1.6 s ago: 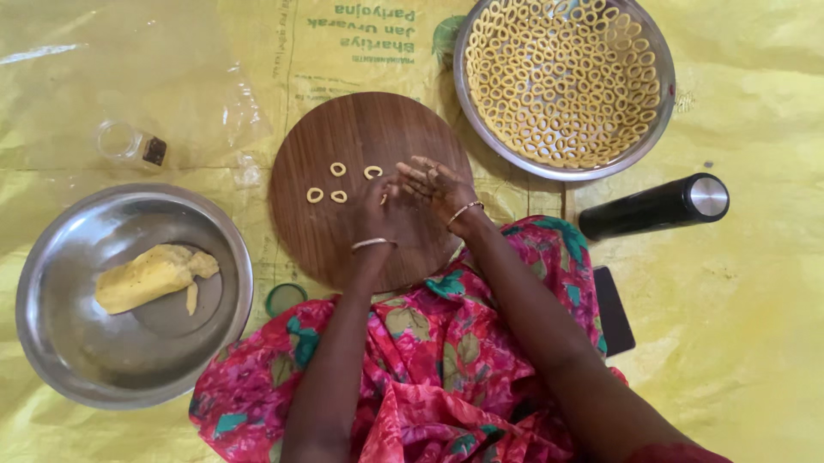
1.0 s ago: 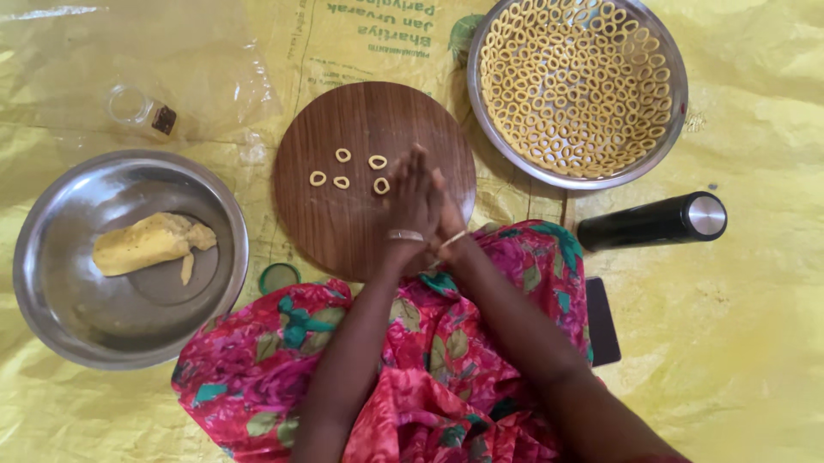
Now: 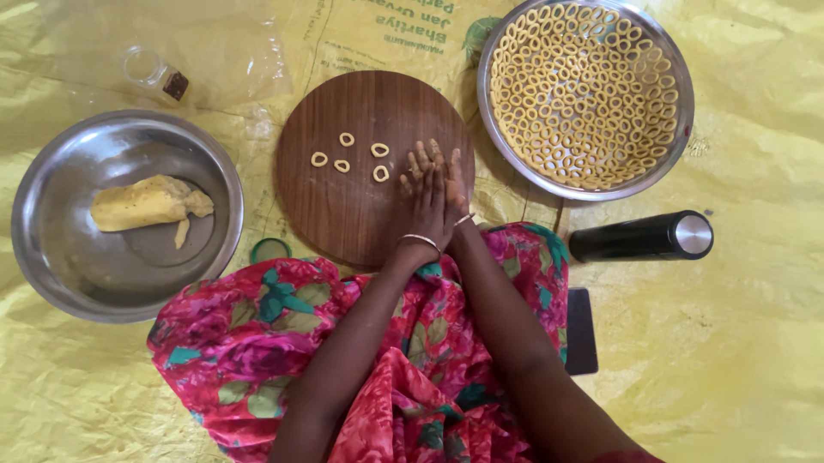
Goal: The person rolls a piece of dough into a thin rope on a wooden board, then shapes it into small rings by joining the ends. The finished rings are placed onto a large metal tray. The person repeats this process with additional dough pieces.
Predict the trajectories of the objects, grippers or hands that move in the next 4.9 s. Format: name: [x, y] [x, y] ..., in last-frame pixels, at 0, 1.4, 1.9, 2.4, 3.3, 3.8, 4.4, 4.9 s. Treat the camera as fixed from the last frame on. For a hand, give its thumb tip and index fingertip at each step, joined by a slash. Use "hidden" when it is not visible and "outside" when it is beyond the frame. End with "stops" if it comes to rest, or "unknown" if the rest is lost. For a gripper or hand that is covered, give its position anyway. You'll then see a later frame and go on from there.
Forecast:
left hand: [461, 202]/[436, 166] [466, 187]/[443, 153] [450, 147]/[425, 128] [472, 202]/[449, 166] [474, 191]/[447, 158] [443, 137]/[425, 122] [424, 145]/[429, 155] [438, 154]/[440, 143]
right hand: [461, 155]/[431, 139] [465, 165]/[434, 145] [459, 168]/[431, 149] [469, 156]/[437, 140] [472, 173]/[450, 148] [461, 156]/[425, 141] [451, 160]/[426, 143] [467, 155]/[451, 134]

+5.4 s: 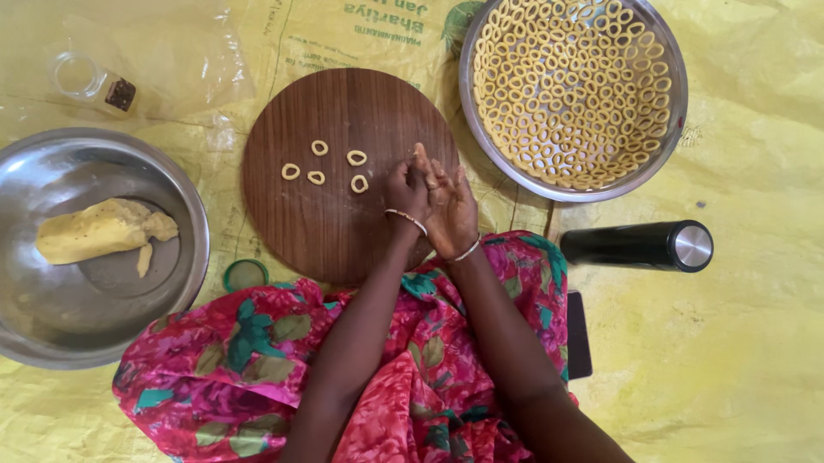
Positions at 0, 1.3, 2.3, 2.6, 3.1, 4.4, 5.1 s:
right hand: [462, 166]/[428, 160] [471, 164]/[443, 149] [449, 158]/[442, 178] [432, 166]/[428, 172] [433, 167]/[433, 180] [433, 170]/[439, 177] [438, 166]/[424, 170]

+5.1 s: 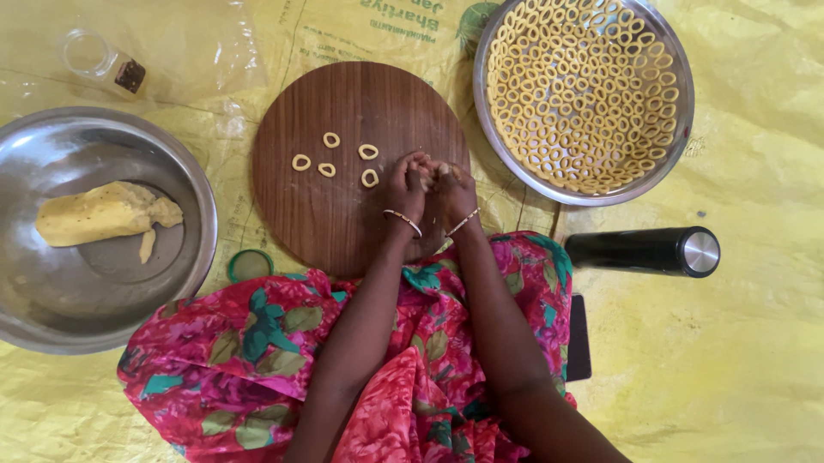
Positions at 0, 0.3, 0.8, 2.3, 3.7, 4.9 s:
left hand: [414, 163]/[420, 155] [418, 163]/[423, 156] [423, 166]/[420, 166] [422, 166]/[423, 166] [414, 163]/[419, 164] [454, 163]/[431, 133]
right hand: [446, 164]/[432, 167] [440, 161]/[440, 168] [433, 168]/[441, 167] [454, 162]/[447, 170] [461, 155]/[444, 161] [465, 161]/[433, 143]

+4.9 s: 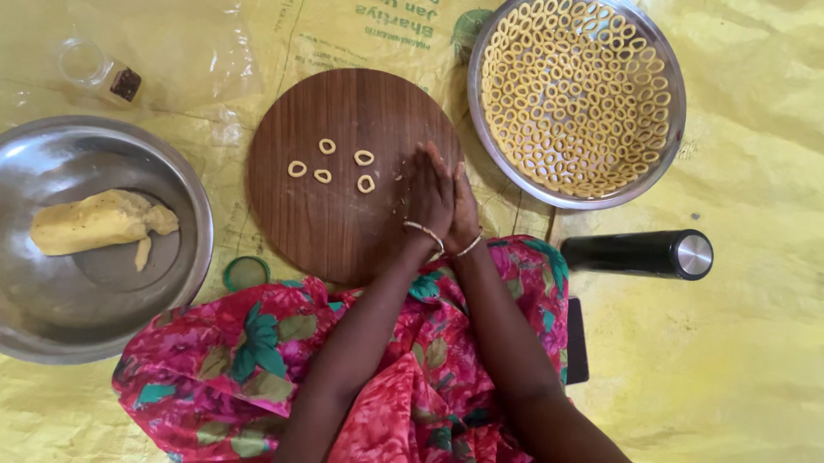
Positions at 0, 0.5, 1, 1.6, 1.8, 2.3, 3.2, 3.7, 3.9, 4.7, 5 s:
left hand: [451, 171]/[428, 142] [452, 219]/[439, 184] [453, 230]/[446, 194] [452, 222]/[442, 193] [445, 193]/[432, 168] [454, 211]/[440, 184] [433, 179]/[420, 163] [401, 160]/[408, 178] [416, 172]/[422, 174] [405, 158]/[413, 175] [419, 170]/[424, 166]
right hand: [462, 169]/[430, 152] [486, 157]/[449, 136] [499, 161]/[458, 136] [501, 161]/[462, 135] [496, 163]/[454, 138] [494, 161]/[461, 140] [486, 162]/[455, 142] [464, 174]/[442, 150] [481, 168]/[453, 148] [478, 175]/[446, 158] [488, 168]/[456, 153]

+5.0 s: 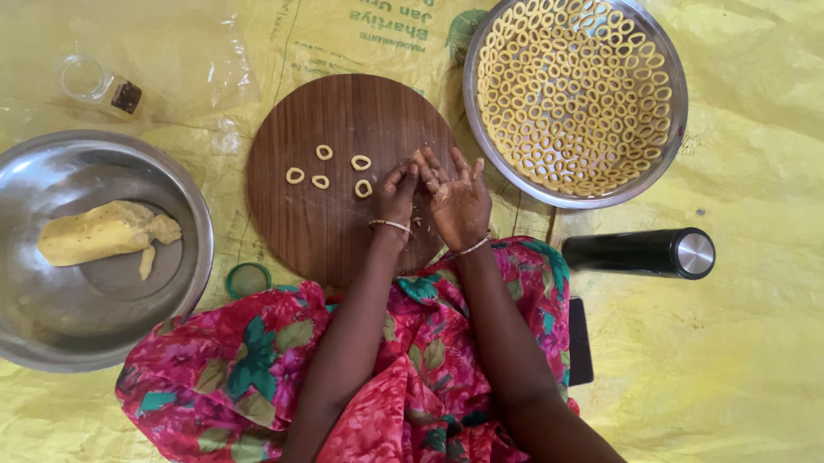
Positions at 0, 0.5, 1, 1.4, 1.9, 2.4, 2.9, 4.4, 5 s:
left hand: [415, 167]/[421, 163] [410, 164]/[415, 167] [398, 170]/[405, 162] [414, 183]/[416, 172] [405, 173]/[412, 186] [409, 178]/[409, 179] [410, 180]/[414, 177] [410, 172]/[414, 180] [411, 172]/[413, 179]
right hand: [484, 163]/[451, 149] [470, 167]/[444, 151] [431, 177]/[424, 158] [431, 165]/[435, 182] [440, 162]/[434, 186] [437, 166]/[436, 162] [435, 168]/[436, 161] [448, 172]/[461, 140] [460, 163]/[468, 144]

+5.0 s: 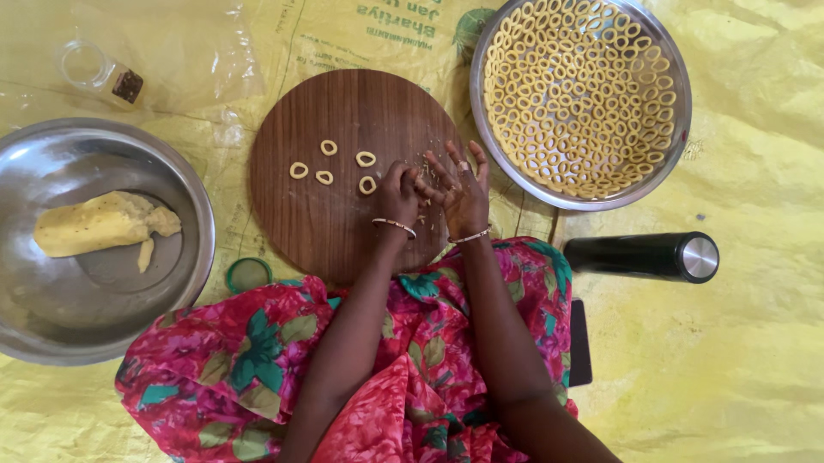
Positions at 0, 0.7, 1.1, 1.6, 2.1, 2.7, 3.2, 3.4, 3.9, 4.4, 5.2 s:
left hand: [415, 170]/[417, 177] [414, 172]/[424, 176] [431, 177]/[427, 176] [431, 172]/[428, 182] [430, 174]/[431, 173] [421, 174]/[423, 175] [462, 192]/[461, 162] [471, 207]/[464, 182] [458, 188]/[452, 165] [428, 208]/[429, 198] [387, 238]/[382, 230]
right hand: [465, 162]/[473, 143] [480, 157]/[474, 139] [480, 162]/[466, 150] [471, 160]/[473, 146] [452, 168]/[461, 153] [469, 158]/[447, 160] [495, 153]/[456, 134] [507, 152]/[470, 132] [480, 167]/[426, 166] [441, 168]/[436, 154] [436, 179]/[429, 169]

